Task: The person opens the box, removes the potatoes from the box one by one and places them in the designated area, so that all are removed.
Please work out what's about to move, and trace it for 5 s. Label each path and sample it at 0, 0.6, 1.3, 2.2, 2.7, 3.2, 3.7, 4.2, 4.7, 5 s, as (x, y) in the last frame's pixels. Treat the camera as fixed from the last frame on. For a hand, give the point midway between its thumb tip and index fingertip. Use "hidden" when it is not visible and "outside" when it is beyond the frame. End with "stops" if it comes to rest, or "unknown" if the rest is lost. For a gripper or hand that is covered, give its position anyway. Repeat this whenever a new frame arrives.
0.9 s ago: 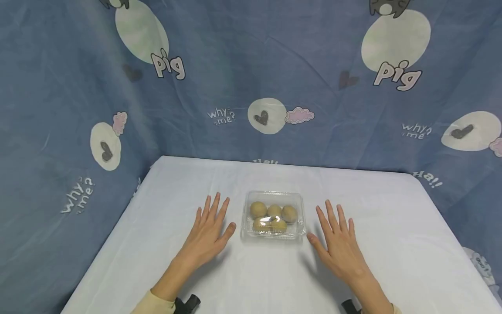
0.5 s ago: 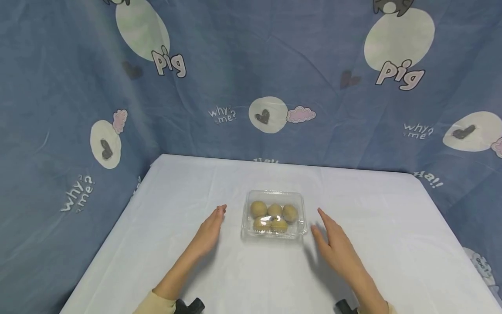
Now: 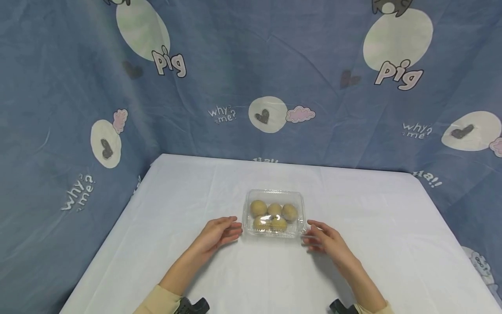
clear plastic clamshell box: (274, 214) (274, 214) (273, 213) (273, 212) (272, 213) (272, 213) (276, 212) (275, 210) (274, 202) (274, 202)
left hand: (229, 218) (236, 224) (237, 226) (238, 228) (238, 226) (237, 226) (237, 228) (239, 229) (239, 231) (240, 227)
right hand: (301, 223) (299, 225) (288, 236) (286, 233) (288, 231) (287, 230) (300, 215) (299, 202) (301, 208) (295, 221)

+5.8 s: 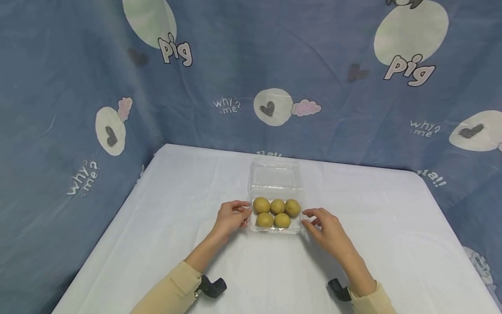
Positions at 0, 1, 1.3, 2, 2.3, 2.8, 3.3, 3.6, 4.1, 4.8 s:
right hand: (295, 218) (295, 218) (295, 219) (277, 218) (273, 216) (273, 218) (272, 219) (273, 217) (273, 216) (278, 209)

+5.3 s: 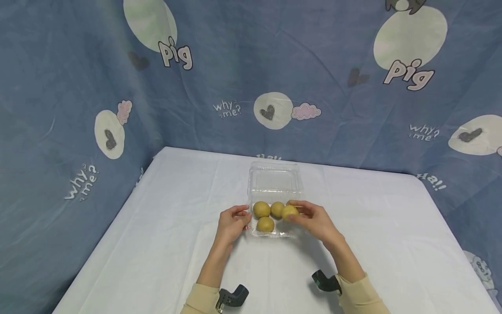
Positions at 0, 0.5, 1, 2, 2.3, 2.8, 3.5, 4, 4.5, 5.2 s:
small yellow potato: (289, 214) (291, 212) (297, 210) (306, 210) (308, 210) (313, 211) (321, 212) (328, 213) (332, 213) (334, 217)
right hand: (281, 209) (282, 208) (288, 206) (299, 207) (301, 207) (305, 208) (314, 208) (321, 209) (325, 209) (325, 210)

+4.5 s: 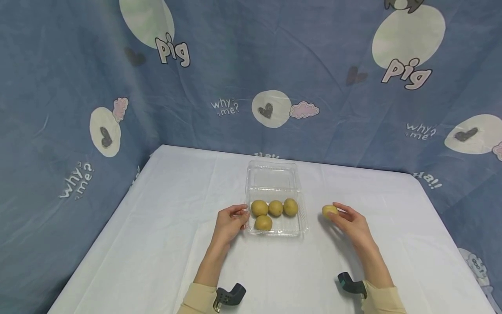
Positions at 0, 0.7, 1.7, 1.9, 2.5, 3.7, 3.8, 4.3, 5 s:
right hand: (323, 207) (323, 209) (326, 210) (327, 210) (327, 210) (332, 207) (334, 206) (332, 200) (292, 211)

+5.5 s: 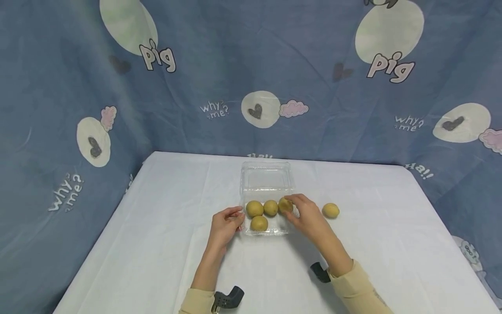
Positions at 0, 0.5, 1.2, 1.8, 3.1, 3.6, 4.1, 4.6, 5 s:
right hand: (277, 205) (273, 203) (273, 207) (274, 212) (272, 205) (271, 204) (275, 202) (280, 200) (285, 199)

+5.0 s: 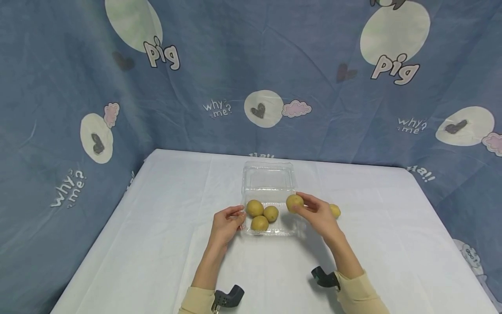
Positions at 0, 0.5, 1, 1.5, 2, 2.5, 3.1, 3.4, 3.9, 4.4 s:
small yellow potato: (294, 203) (297, 205) (301, 207) (306, 208) (310, 212) (314, 215) (319, 221) (322, 222) (327, 224) (329, 224)
right hand: (287, 199) (290, 201) (294, 203) (298, 205) (302, 208) (307, 211) (312, 216) (315, 217) (320, 218) (322, 220)

